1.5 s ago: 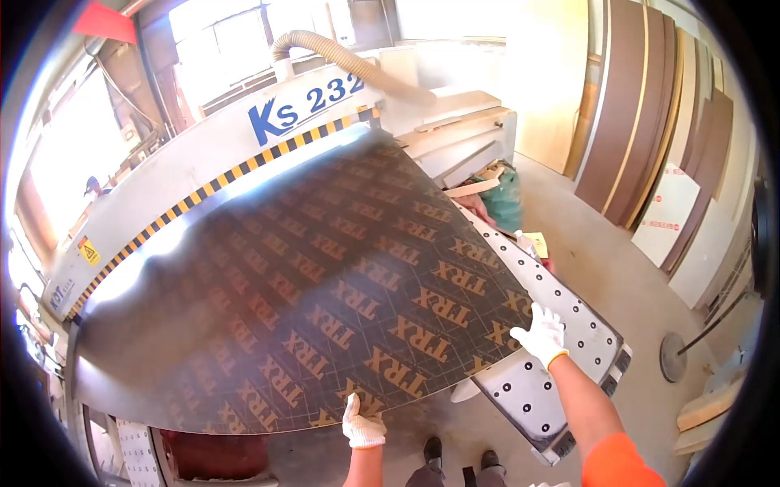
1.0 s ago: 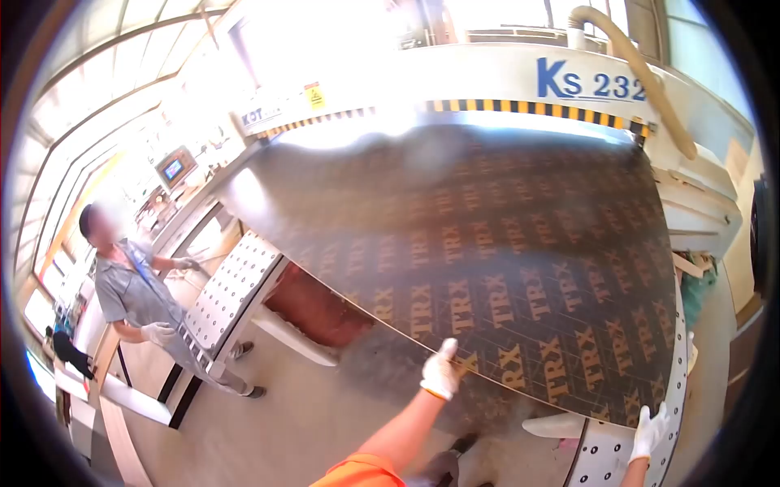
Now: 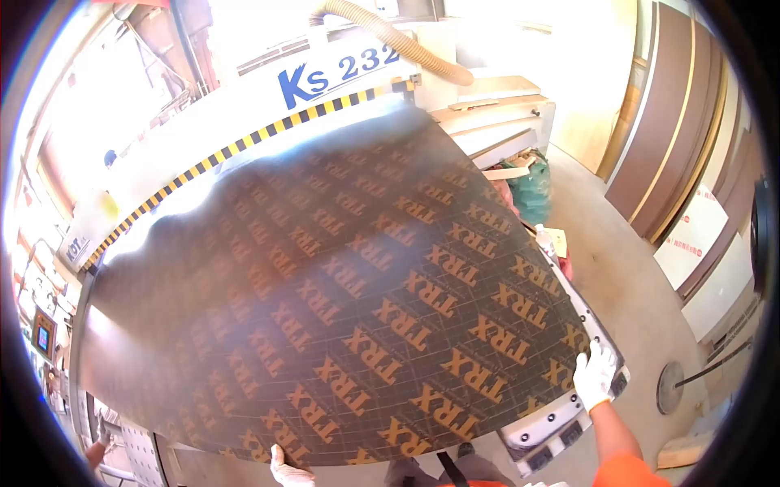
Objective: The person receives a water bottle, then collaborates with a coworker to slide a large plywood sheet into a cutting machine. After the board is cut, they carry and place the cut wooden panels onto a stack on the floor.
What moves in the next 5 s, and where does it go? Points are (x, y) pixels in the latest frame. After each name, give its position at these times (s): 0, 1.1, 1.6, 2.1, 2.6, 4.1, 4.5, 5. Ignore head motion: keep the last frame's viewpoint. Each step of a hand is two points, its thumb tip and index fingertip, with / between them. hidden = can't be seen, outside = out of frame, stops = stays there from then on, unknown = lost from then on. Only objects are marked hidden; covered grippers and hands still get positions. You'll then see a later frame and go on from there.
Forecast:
dark plywood sheet with TRX print: (329, 274) (480, 374) outside outside (237, 390) (119, 299) (115, 257) (130, 221)
left hand: (274, 446)/(284, 436) (537, 449)/(533, 443) outside outside outside (182, 286)/(169, 300) (179, 253)/(165, 265) (186, 229)/(172, 238)
right hand: (583, 359)/(596, 344) (582, 371)/(570, 380) (530, 404)/(522, 403) (512, 428)/(501, 432) outside (226, 208)/(226, 209) (190, 209)/(187, 206) (185, 210)/(181, 207)

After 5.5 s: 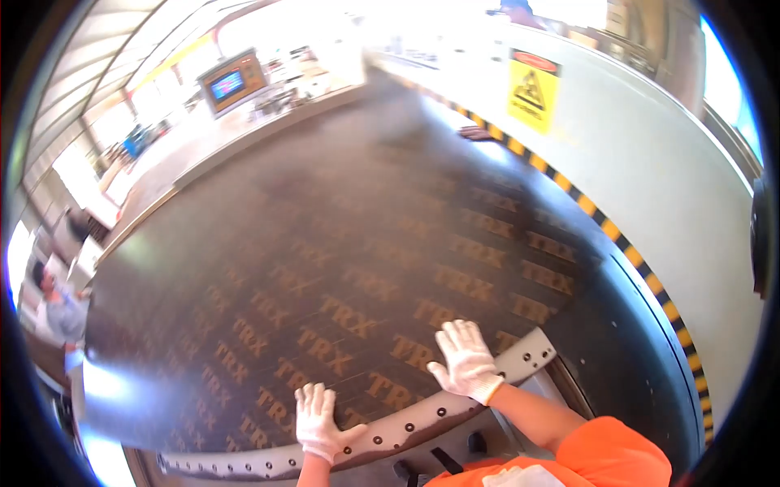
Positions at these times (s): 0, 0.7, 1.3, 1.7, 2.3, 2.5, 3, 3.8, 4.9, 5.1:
dark plywood sheet with TRX print: (305, 250) (348, 238) (325, 245) (317, 244) (238, 269) stops
long thin white rod: hidden hidden hidden (629, 67) (396, 113) (334, 126) (308, 125) (346, 110) hidden hidden
left hand: (362, 427)/(330, 395) (352, 430)/(326, 397) (409, 406)/(377, 374) (412, 410)/(379, 378) (405, 409)/(370, 376) (403, 407)/(370, 375) (402, 405)/(368, 374) (404, 409)/(369, 376) (407, 413)/(374, 381) (400, 415)/(366, 382)
right hand: (433, 365)/(445, 332) (463, 352)/(468, 320) (462, 347)/(466, 316) (641, 82)/(647, 63) (455, 139)/(444, 129) (393, 160)/(386, 153) (365, 157)/(360, 151) (397, 124)/(393, 118) (674, 99)/(672, 95) (636, 99)/(640, 82)

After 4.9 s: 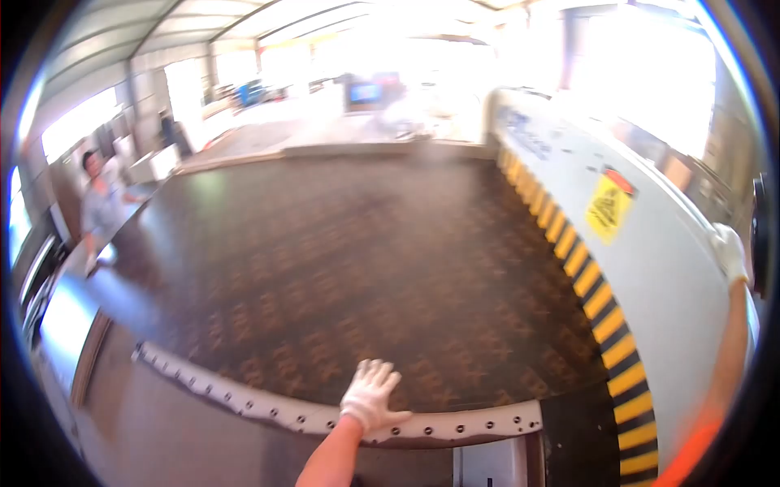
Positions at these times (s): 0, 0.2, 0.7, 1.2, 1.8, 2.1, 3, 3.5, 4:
left hand: (408, 413)/(397, 375) (401, 411)/(390, 374) (266, 394)/(246, 363) (227, 379)/(212, 349) stops
right hand: (712, 239)/(714, 236) (671, 231)/(681, 218) (374, 392)/(394, 368) (363, 382)/(380, 361) (381, 382)/(399, 360) (368, 378)/(390, 359) (370, 366)/(390, 347) (371, 364)/(390, 346) (377, 363)/(396, 346)

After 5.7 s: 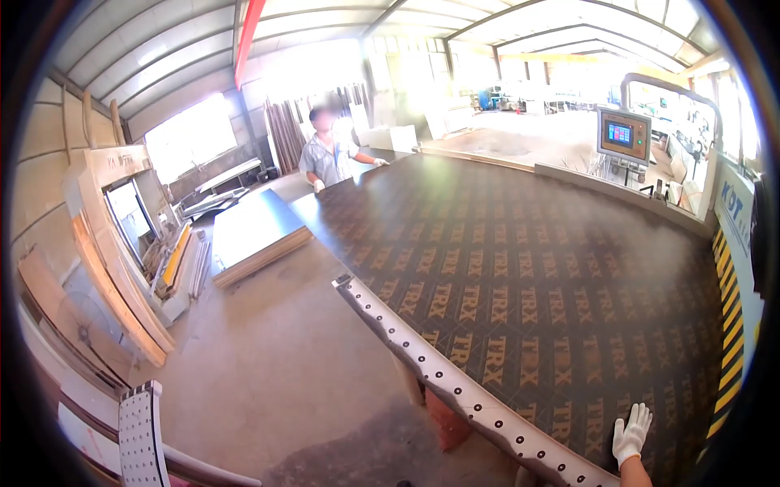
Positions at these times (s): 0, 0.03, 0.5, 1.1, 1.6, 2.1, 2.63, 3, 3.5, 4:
dark plywood sheet with TRX print: (500, 250) (500, 250) (500, 250) (501, 252) (511, 259) (504, 264) (439, 240) (387, 228) (347, 201) (309, 191)

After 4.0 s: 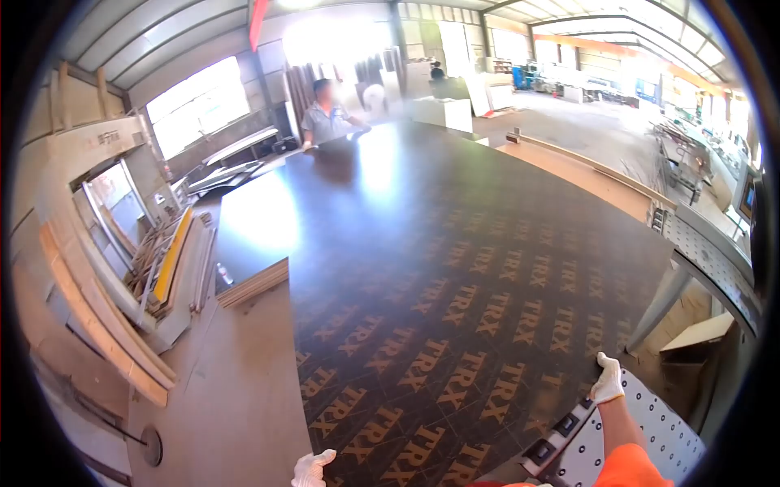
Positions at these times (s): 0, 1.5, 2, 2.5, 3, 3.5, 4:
dark plywood sheet with TRX print: (433, 250) (361, 140) (368, 135) (368, 130) (354, 144) (355, 147) (340, 151)
left hand: (335, 453)/(341, 460) (316, 195)/(316, 206) (329, 171)/(328, 180) (333, 176)/(324, 186) (328, 185)/(321, 192) stops
right hand: (604, 351)/(593, 351) (416, 169)/(413, 171) (417, 178)/(415, 181) (409, 162)/(407, 166) (373, 165)/(379, 160) stops

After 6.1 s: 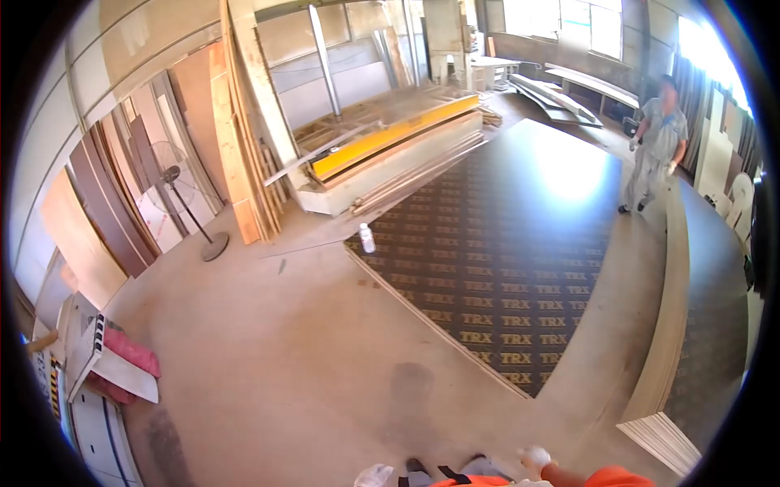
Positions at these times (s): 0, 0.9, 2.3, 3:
clear plastic water bottle: (367, 239) (367, 239) (308, 150) (310, 146)
left hand: (393, 468)/(389, 466) (247, 316)/(248, 325) (310, 143)/(308, 142) (308, 152)/(304, 148)
right hand: (518, 460)/(519, 458) (335, 233)/(348, 232) (303, 161)/(311, 162) (304, 192)/(310, 200)

